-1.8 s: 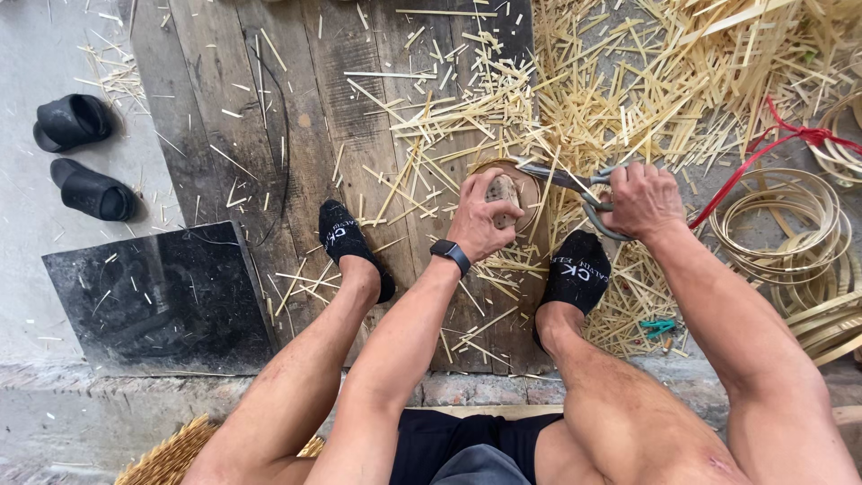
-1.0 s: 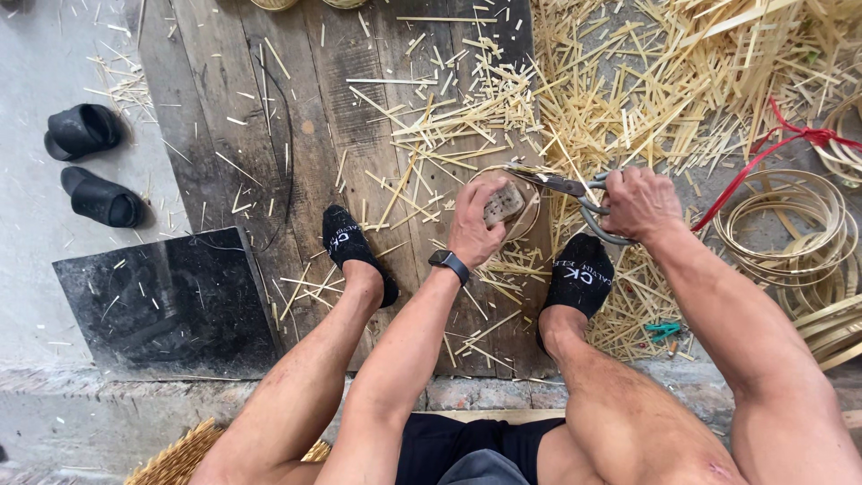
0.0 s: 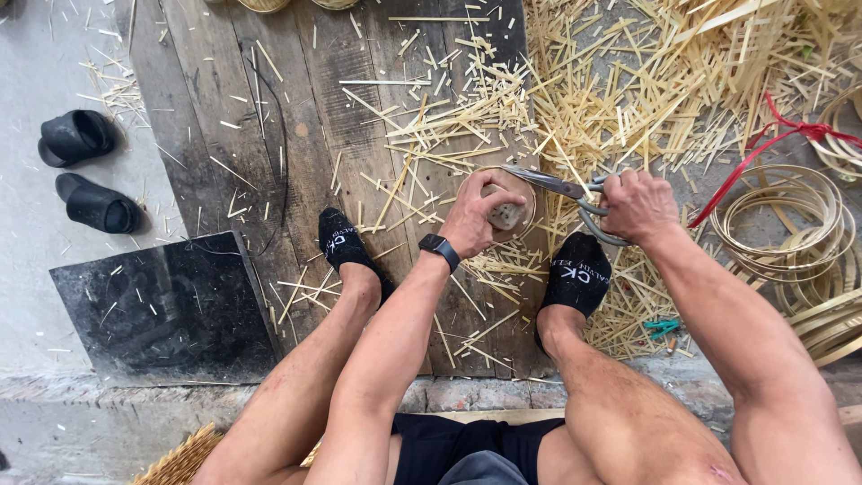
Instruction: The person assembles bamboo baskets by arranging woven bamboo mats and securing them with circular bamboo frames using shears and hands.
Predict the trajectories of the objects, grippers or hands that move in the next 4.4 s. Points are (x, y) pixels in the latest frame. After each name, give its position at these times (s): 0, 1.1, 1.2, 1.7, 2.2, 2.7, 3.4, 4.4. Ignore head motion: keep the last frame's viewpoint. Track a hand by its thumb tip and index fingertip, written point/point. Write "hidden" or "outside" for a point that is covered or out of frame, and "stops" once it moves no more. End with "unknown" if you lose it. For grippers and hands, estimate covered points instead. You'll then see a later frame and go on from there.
large metal shears: (576, 194) (639, 165) stops
round wooden mold with handle: (501, 206) (515, 214) (516, 214) (500, 216) (486, 206) (483, 203) (491, 216) (531, 251)
round woven bamboo basket: (504, 199) (515, 209) (514, 209) (501, 215) (486, 204) (484, 199) (478, 210) (337, 23)
left hand: (507, 233)/(519, 202) (497, 186)/(495, 178) (497, 187)/(495, 178) (487, 242)/(491, 237) (454, 215)/(446, 205) (459, 223)/(443, 198) (455, 193)/(462, 196) (303, 91)/(307, 81)
right hand: (608, 196)/(622, 193) (541, 190)/(542, 184) (542, 191)/(541, 183) (533, 223)/(533, 229) (526, 219)/(533, 198) (524, 210)/(525, 190) (481, 235)/(517, 196) (543, 256)/(547, 244)

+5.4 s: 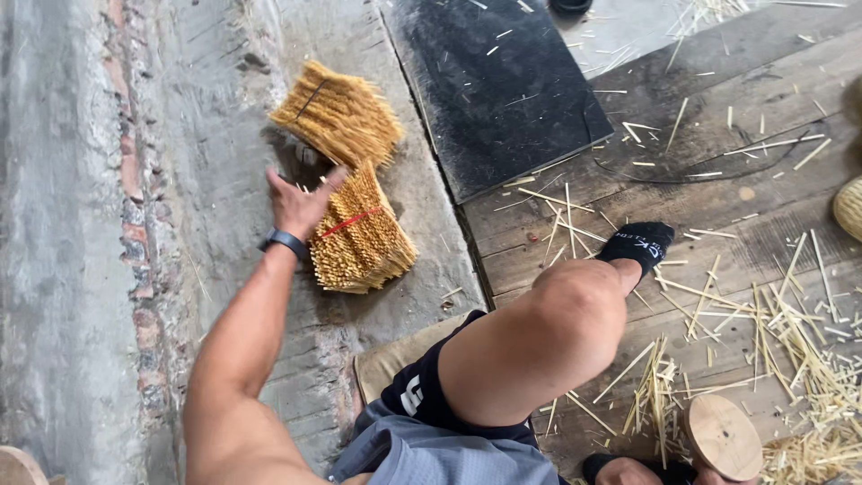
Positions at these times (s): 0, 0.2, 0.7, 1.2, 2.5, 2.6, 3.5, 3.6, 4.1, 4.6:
round wooden mold with handle: (723, 438) (716, 434) (730, 442) (728, 453) (730, 425) (733, 431) (749, 477) stops
red-tied stack of woven mats: (358, 232) (357, 228) (367, 230) (511, 175) (694, 129) stops
black-tied stack of woven mats: (337, 116) (337, 116) (337, 116) (337, 116) (344, 129) (347, 138) (513, 145) (491, 151) (493, 134) (508, 139)
red plastic tie: (350, 221) (360, 216) (371, 214) hidden (706, 114) stops
left hand: (344, 177)/(270, 165) (368, 222)/(337, 203) (375, 221)/(355, 219) (502, 135)/(477, 145) (330, 113)/(318, 116) (337, 114)/(316, 120) (467, 180)/(468, 180) (468, 184)/(473, 190) (510, 151)/(467, 115) (498, 190)/(505, 131)
right hand: (695, 420)/(729, 417) (696, 419)/(729, 415) (703, 450)/(730, 447) (704, 469)/(736, 466) (692, 410)/(728, 397) (696, 417)/(733, 405) outside outside outside outside

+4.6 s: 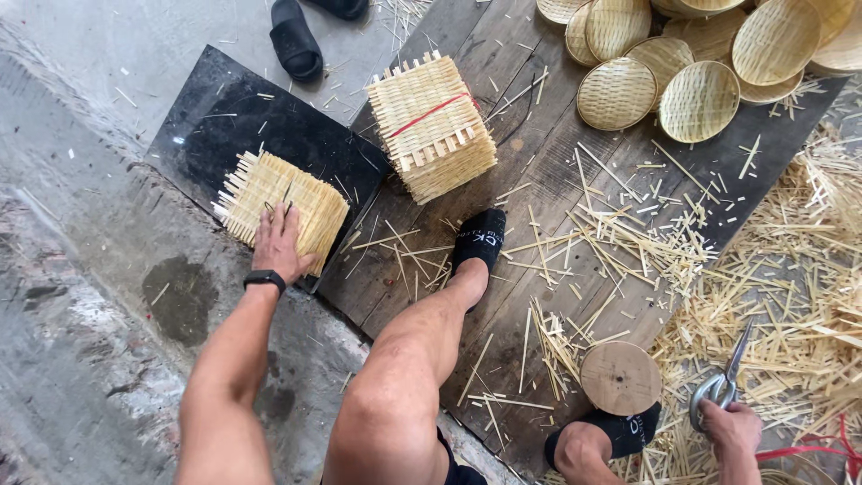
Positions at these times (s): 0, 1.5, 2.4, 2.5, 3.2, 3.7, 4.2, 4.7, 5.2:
large metal shears: (727, 380) (613, 266) (698, 372) stops
round wooden mold with handle: (621, 377) (621, 377) (583, 347) (584, 320) (592, 319) (593, 315) (587, 319) (591, 316) hidden
black-tied stack of woven mats: (283, 212) (289, 188) stops
red plastic tie: (428, 115) (368, 184) (344, 167) stops
square woven bamboo mat: hidden hidden hidden hidden (416, 59) (421, 29) (422, 54) outside (606, 306)
square woven bamboo mat: hidden hidden hidden hidden hidden (430, 111) (434, 48) (420, 50) (420, 50)
left hand: (318, 250)/(291, 198) (347, 169)/(349, 172) (390, 87)/(391, 82) (398, 93)/(396, 70) (400, 83)/(403, 83) outside (439, 99)/(420, 91) (377, 26)/(387, 3) (558, 313)/(592, 314)
right hand: (693, 397)/(719, 408) (603, 297)/(635, 304) (600, 351)/(604, 346) (604, 335)/(601, 334) (612, 352)/(604, 352) (613, 350)/(606, 348) (608, 355)/(603, 352) (611, 352)/(607, 348) (647, 342)/(628, 342)

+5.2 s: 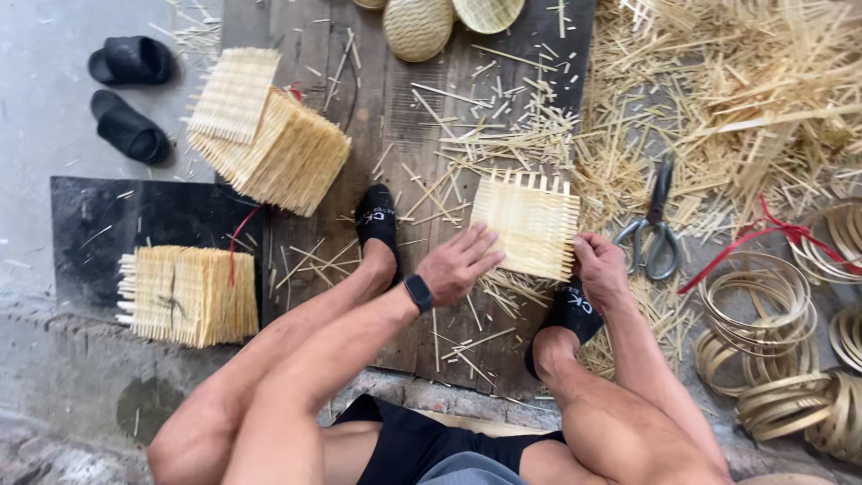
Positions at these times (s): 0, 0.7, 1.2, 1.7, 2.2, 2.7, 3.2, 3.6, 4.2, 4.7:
square woven bamboo mat: (525, 225) (513, 233) (506, 226) stops
bamboo ring frame: hidden hidden hidden hidden hidden (839, 304) (821, 294) (618, 249) (551, 313) (537, 242)
left hand: (476, 263)/(503, 247) (471, 233)/(466, 224) (471, 233)/(452, 218) (496, 271)/(492, 270) (512, 276)/(512, 272) (539, 299)/(533, 293) (588, 301)/(582, 288) (616, 267)/(622, 244) (554, 205)/(551, 270) (492, 205)/(523, 222)
right hand: (581, 234)/(568, 243) (543, 242)/(548, 241) (536, 235)/(540, 234) (535, 235)/(541, 232) (702, 276)/(723, 267) (791, 322)/(803, 317) (795, 295)/(812, 297) (657, 265)/(655, 261) (563, 266)/(559, 250) (598, 245)/(578, 239)

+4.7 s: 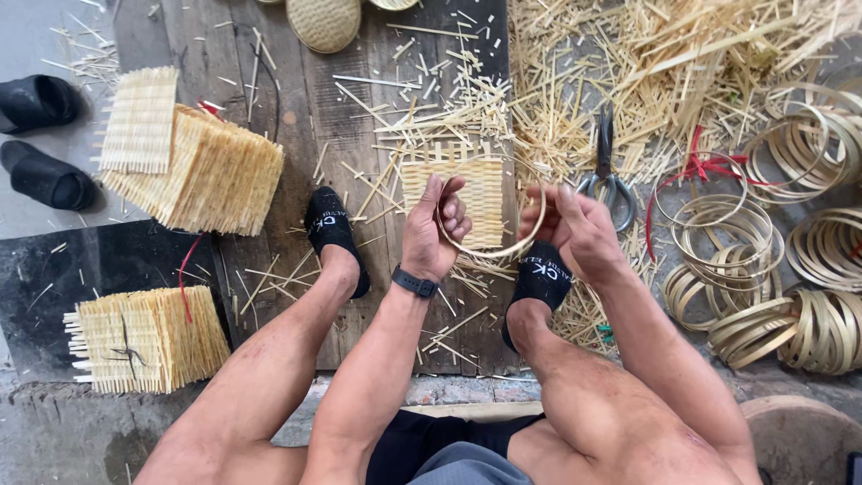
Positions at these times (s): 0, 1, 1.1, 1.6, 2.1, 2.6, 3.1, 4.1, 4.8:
bamboo ring frame: (492, 206) (503, 235) (501, 231) (534, 243) outside outside outside hidden hidden
bamboo ring frame: (700, 190) (700, 190) (700, 190) (717, 184) (733, 178) (604, 211) (489, 296) (464, 222) (463, 207)
left hand: (434, 178)/(471, 189) (461, 183)/(475, 197) (460, 181)/(474, 196) (526, 230)/(529, 262) (462, 211)/(467, 206) (547, 232)/(545, 206) (438, 189)/(474, 263) (410, 195)/(406, 223) (420, 209)/(416, 202)
right hand: (548, 199)/(529, 196) (519, 201)/(500, 223) (526, 200)/(503, 222) (584, 169)/(558, 198) (778, 171)/(787, 153) (642, 213)/(636, 193) (470, 287)/(465, 273) (488, 187)/(503, 221) (487, 207)/(495, 202)

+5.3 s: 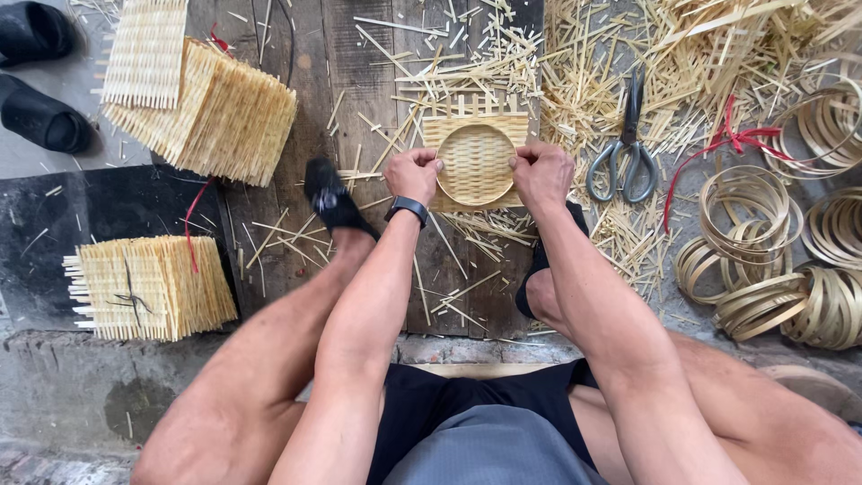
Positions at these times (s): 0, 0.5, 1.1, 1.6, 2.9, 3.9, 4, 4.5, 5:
round wooden mold with handle: hidden hidden hidden hidden hidden (480, 157) (484, 158) (503, 143) (505, 179)
square woven bamboo mat: (475, 159) (475, 159) (475, 159) (487, 149) (473, 157) (499, 158) (506, 147) (520, 123) (515, 164)
bamboo ring frame: (475, 164) (477, 169) (474, 173) (489, 163) (473, 172) (483, 160) (488, 156) (504, 142) (505, 176)
left hand: (438, 163)/(432, 155) (440, 168)/(433, 160) (440, 169)/(432, 163) (480, 120)/(480, 116) (441, 147)/(433, 144) (467, 195)/(471, 183) (492, 185)/(471, 148) (520, 160)/(523, 125) (497, 159)/(481, 134)
right hand: (515, 158)/(519, 152) (515, 159)/(519, 151) (513, 164)/(518, 156) (472, 199)/(471, 212) (448, 126)/(471, 131) (615, 183)/(639, 170) (604, 185)/(635, 164) (610, 192)/(619, 176) (556, 144)/(561, 130)

